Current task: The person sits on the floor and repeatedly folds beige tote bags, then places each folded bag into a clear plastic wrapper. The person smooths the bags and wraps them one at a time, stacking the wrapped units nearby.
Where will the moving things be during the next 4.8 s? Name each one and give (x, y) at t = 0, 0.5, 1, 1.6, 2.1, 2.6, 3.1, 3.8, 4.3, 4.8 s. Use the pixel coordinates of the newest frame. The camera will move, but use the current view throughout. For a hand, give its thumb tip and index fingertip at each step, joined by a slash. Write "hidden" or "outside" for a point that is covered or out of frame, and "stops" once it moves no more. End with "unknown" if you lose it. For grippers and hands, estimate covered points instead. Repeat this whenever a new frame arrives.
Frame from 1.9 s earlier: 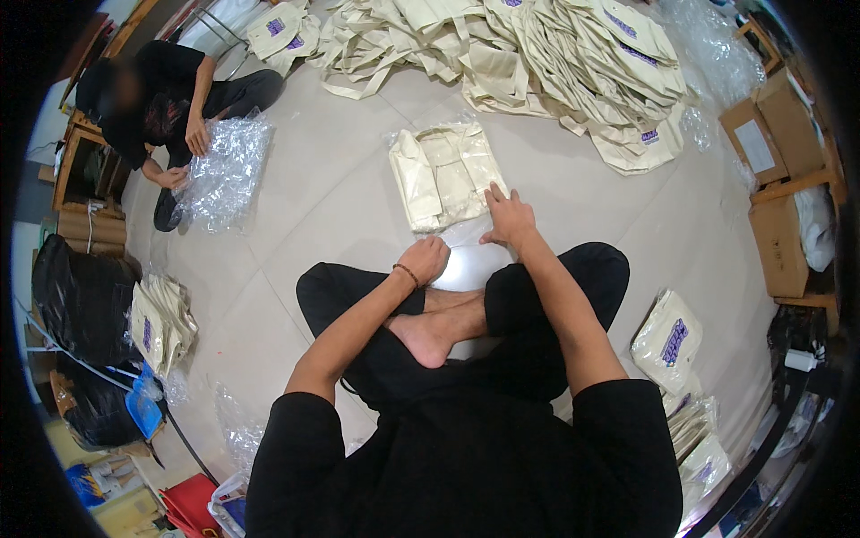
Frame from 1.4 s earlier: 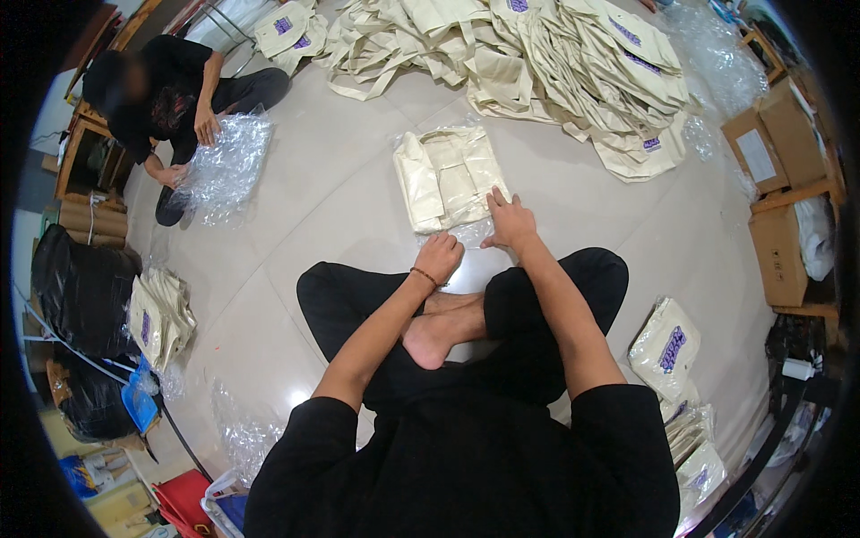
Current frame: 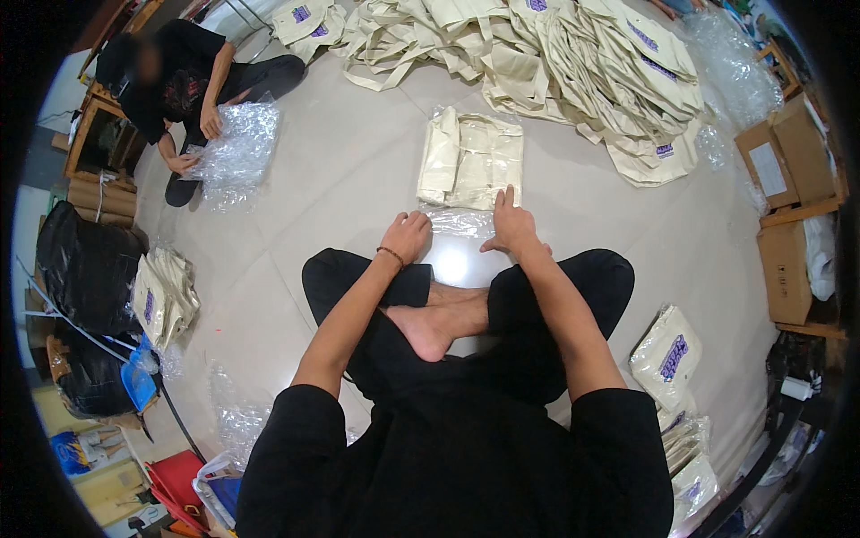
left hand: (421, 238)/(426, 224) (416, 241)/(423, 229) (413, 246)/(410, 236) (424, 229)/(406, 216) outside (413, 204)/(399, 205) (427, 212)/(419, 217) (424, 231)/(430, 218) (426, 229)/(427, 223) (423, 210)/(421, 210)
right hand: (482, 250)/(506, 193) (481, 230)/(503, 193) (483, 232)/(503, 195) (483, 232)/(504, 196) (487, 229)/(504, 190) (502, 203)/(522, 174) (517, 215)/(529, 205) (532, 230)/(522, 219) (517, 222)/(516, 218) (517, 204)/(522, 205)

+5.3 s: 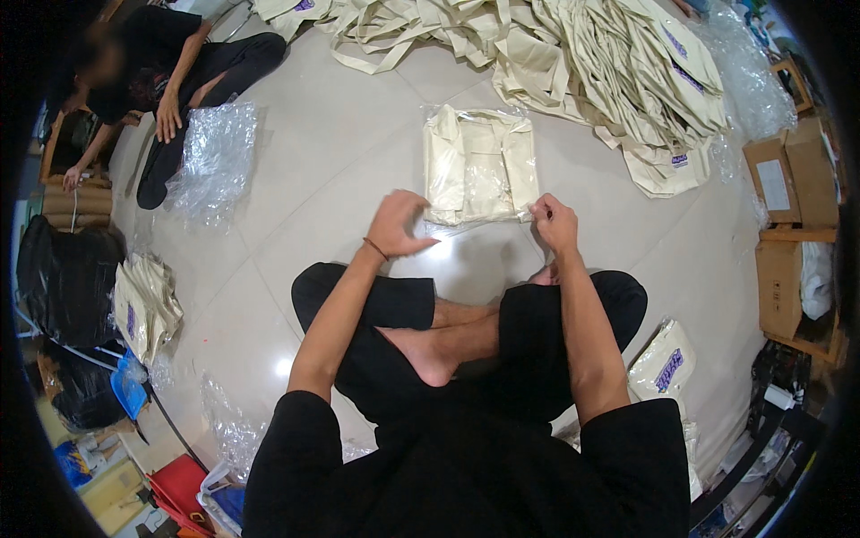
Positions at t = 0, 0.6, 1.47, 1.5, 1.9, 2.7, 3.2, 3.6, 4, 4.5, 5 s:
folded beige tote bag in clear plastic wrapper: (480, 167) (481, 165) (490, 170) (490, 169) (486, 162) (521, 245) (751, 318) (683, 360) (682, 374) (682, 378) (680, 388)
left hand: (429, 220)/(420, 209) (434, 212)/(431, 211) (418, 202)/(404, 192) (431, 207)/(419, 191) (460, 211)/(429, 186) (414, 215)/(423, 216) (402, 203)/(406, 202) (400, 207)/(404, 209) (402, 214)/(407, 217) (408, 219)/(413, 221) (442, 236)/(438, 235)
right hand: (533, 208)/(539, 209) (533, 207)/(537, 208) (546, 198)/(561, 196) (537, 199)/(554, 191) (482, 215)/(520, 179) (496, 227)/(495, 205) (743, 278)/(753, 276) (719, 369)/(725, 380) (649, 328)/(683, 320) (642, 329)/(674, 314) (668, 212)/(677, 206)

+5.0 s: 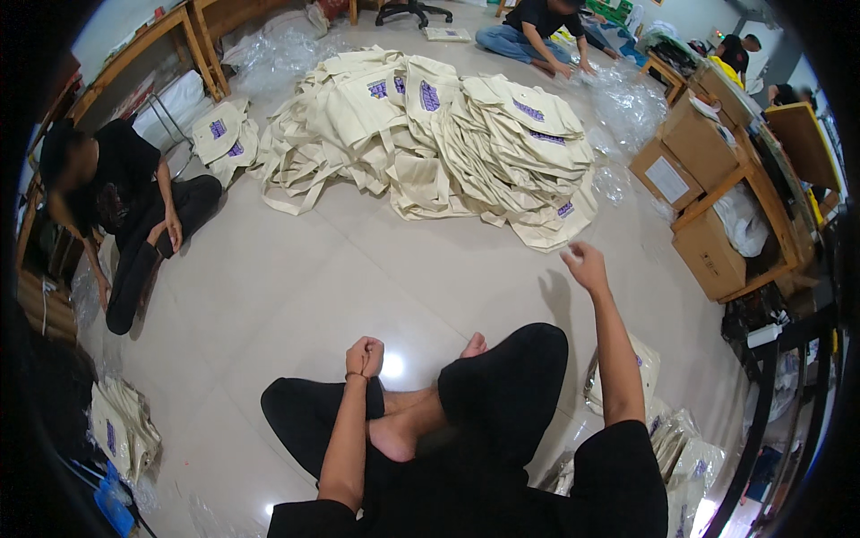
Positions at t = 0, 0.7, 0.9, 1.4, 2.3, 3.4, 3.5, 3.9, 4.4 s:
beige tote bag with purple logo: (523, 110) (523, 110) (521, 111) (522, 113) (531, 91) (386, 309) stops
left hand: (379, 343)/(376, 344) (388, 346)/(385, 349) (390, 345)/(387, 347) (393, 345)/(387, 347) (398, 340)/(390, 333) (378, 356)/(365, 337) (375, 356)/(354, 334) (398, 364)/(386, 338) (377, 328)/(366, 323)
right hand: (563, 256)/(571, 247) (504, 123)/(510, 107) (509, 123)/(513, 118) (493, 137)/(507, 120) (589, 42)/(607, 42) (447, 333)/(459, 307) (443, 331)/(454, 314) (443, 316)/(441, 299) (436, 284)/(436, 270)

